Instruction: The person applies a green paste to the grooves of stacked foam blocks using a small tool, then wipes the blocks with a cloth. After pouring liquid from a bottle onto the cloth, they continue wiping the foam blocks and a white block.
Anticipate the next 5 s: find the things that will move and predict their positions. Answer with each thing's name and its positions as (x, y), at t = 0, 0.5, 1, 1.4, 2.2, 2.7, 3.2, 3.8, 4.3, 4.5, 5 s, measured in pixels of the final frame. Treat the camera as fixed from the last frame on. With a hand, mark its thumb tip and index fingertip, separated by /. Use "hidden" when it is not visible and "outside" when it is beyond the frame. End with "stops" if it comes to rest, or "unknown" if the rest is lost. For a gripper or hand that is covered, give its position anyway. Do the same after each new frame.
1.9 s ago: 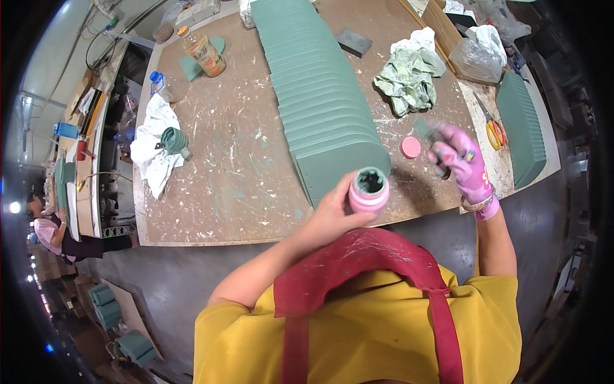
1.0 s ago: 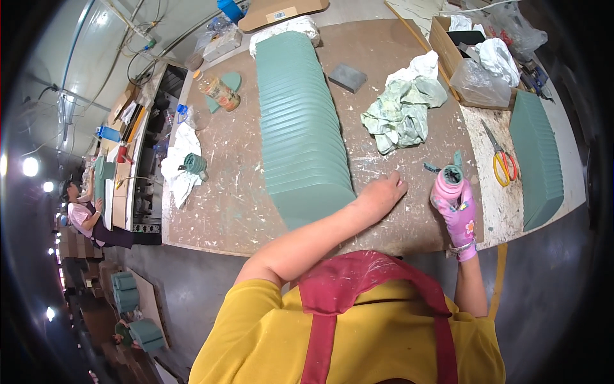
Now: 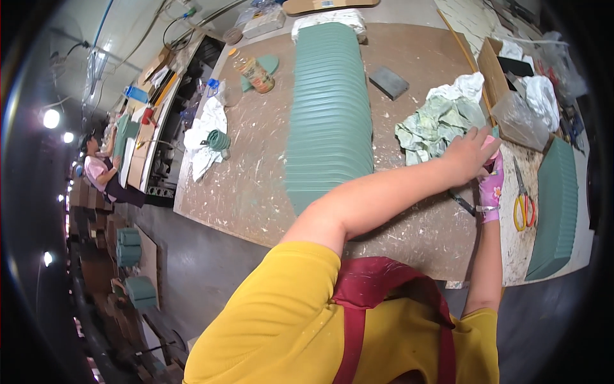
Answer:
crumpled green-stained cloth: (432, 130) (432, 130) (435, 126) (302, 158) (350, 146) (314, 131) (279, 131) (313, 132) (334, 100) (348, 120) (359, 91)
left hand: (484, 177)/(494, 143) (352, 199)/(357, 180) (323, 209)/(291, 167) (333, 211)/(327, 177) (328, 201)/(305, 160) (322, 202)/(309, 164) (319, 203)/(299, 157) (323, 184)/(310, 157) (311, 158)/(299, 131) (322, 153)/(310, 124) (312, 129)/(301, 112)
right hand: (476, 161)/(492, 142) (487, 172)/(501, 153) (430, 150)/(437, 132) (317, 191)/(309, 181) (369, 162)/(368, 142) (333, 121)/(336, 91) (298, 125)/(292, 116) (326, 154)/(320, 141) (348, 80)/(353, 74) (357, 129)/(355, 115) (365, 78)/(369, 71)

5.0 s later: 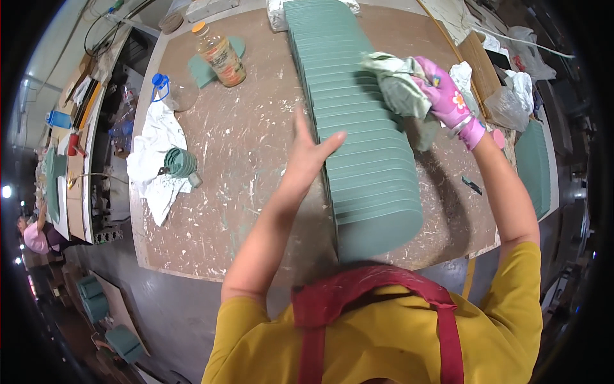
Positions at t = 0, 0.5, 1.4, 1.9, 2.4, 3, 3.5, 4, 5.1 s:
crumpled green-stained cloth: (401, 88) (310, 82) (311, 84) (346, 87) (323, 86) (389, 66) (295, 92) (440, 101) (446, 107)
left hand: (341, 133)/(300, 109) (343, 130)/(308, 99) (340, 121)/(330, 105) (342, 137)/(307, 106) (345, 140)/(313, 112) (340, 119)/(304, 93) (335, 126)/(330, 116) (336, 120)/(302, 94) (168, 211)/(169, 205)
right hand: (408, 74)/(400, 64) (323, 73)/(316, 63) (303, 92)/(293, 82) (346, 108)/(337, 98) (329, 99)/(320, 89) (397, 58)/(390, 56) (284, 90)/(276, 77) (445, 117)/(447, 97) (201, 177)/(215, 162)

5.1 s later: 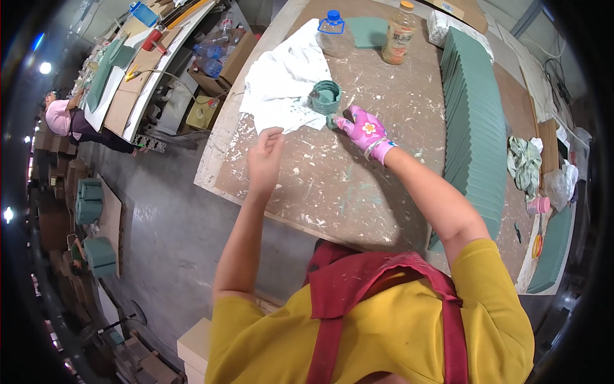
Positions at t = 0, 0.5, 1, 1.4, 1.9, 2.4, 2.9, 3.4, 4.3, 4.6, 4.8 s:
small green wiping pad: (334, 122) (343, 123) (509, 210) (470, 197) (498, 209) (503, 205) hidden hidden hidden hidden hidden
left hand: (283, 136)/(283, 132) (298, 125)/(294, 113) (454, 232)/(448, 180) (450, 227)/(445, 181) (451, 227)/(443, 181) (453, 225)/(442, 177) (460, 227)/(450, 177) unknown
right hand: (335, 121)/(346, 116) (328, 137)/(343, 121) (502, 214)/(509, 200) (461, 208)/(468, 190) (492, 213)/(499, 204) (496, 207)/(502, 199) (451, 184)/(462, 170) (468, 180)/(474, 169) (478, 184)/(487, 171) (477, 170)/(486, 157) (480, 167)/(486, 156)

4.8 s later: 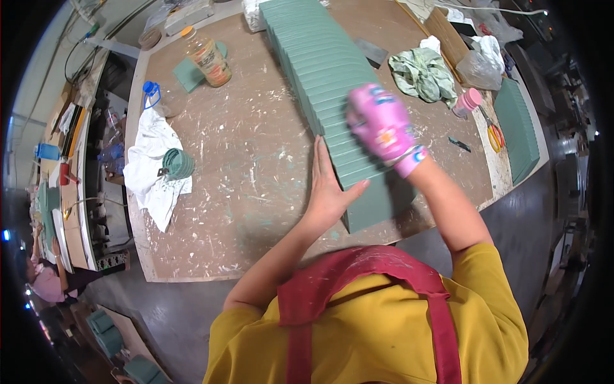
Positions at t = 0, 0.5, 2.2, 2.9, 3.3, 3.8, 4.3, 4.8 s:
small green wiping pad: hidden hidden (367, 91) (380, 82) (353, 60) hidden hidden hidden
left hand: (366, 183)/(318, 138) (365, 183)/(320, 138) (358, 190)/(319, 140) (323, 131)/(304, 117) (305, 122)/(302, 115) (310, 125)/(306, 116) (311, 128)/(309, 119) (245, 99)/(239, 93)
right hand: (350, 123)/(350, 107) (334, 133)/(325, 116) (373, 82)/(367, 76) (385, 79)/(379, 71) (361, 74)/(351, 54) (327, 85)/(311, 67) (319, 81)/(304, 67) (299, 96)/(295, 86)

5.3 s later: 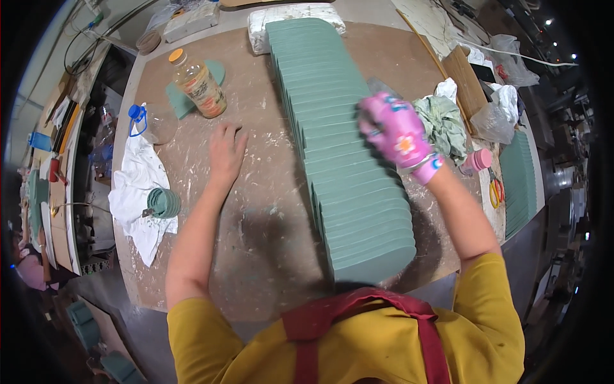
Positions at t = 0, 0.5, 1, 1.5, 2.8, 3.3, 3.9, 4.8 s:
right hand: (367, 127)/(367, 114) (326, 109)/(325, 100) (305, 101)/(303, 87) (336, 100)/(339, 94) (289, 105)/(290, 96) (277, 86)/(278, 79) (347, 66)/(349, 59) (277, 55)/(277, 49)

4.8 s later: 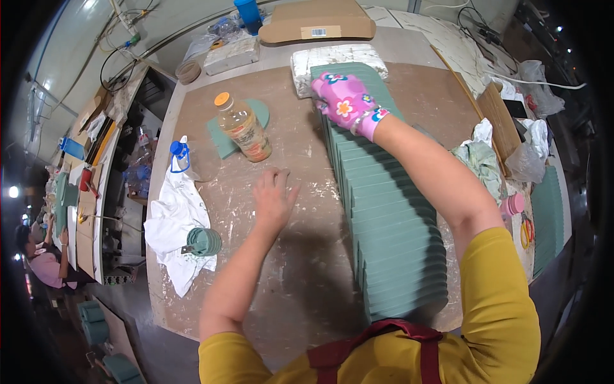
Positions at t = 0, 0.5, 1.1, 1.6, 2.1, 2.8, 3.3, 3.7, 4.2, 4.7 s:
right hand: (321, 101)/(321, 94) (342, 74)/(347, 77) (382, 82)/(386, 78) (355, 66)/(360, 65) (327, 67)/(328, 63) (364, 62)/(361, 61) (381, 67)/(384, 69) (381, 79)/(383, 78) (356, 77)/(361, 73) (370, 106)/(375, 100)

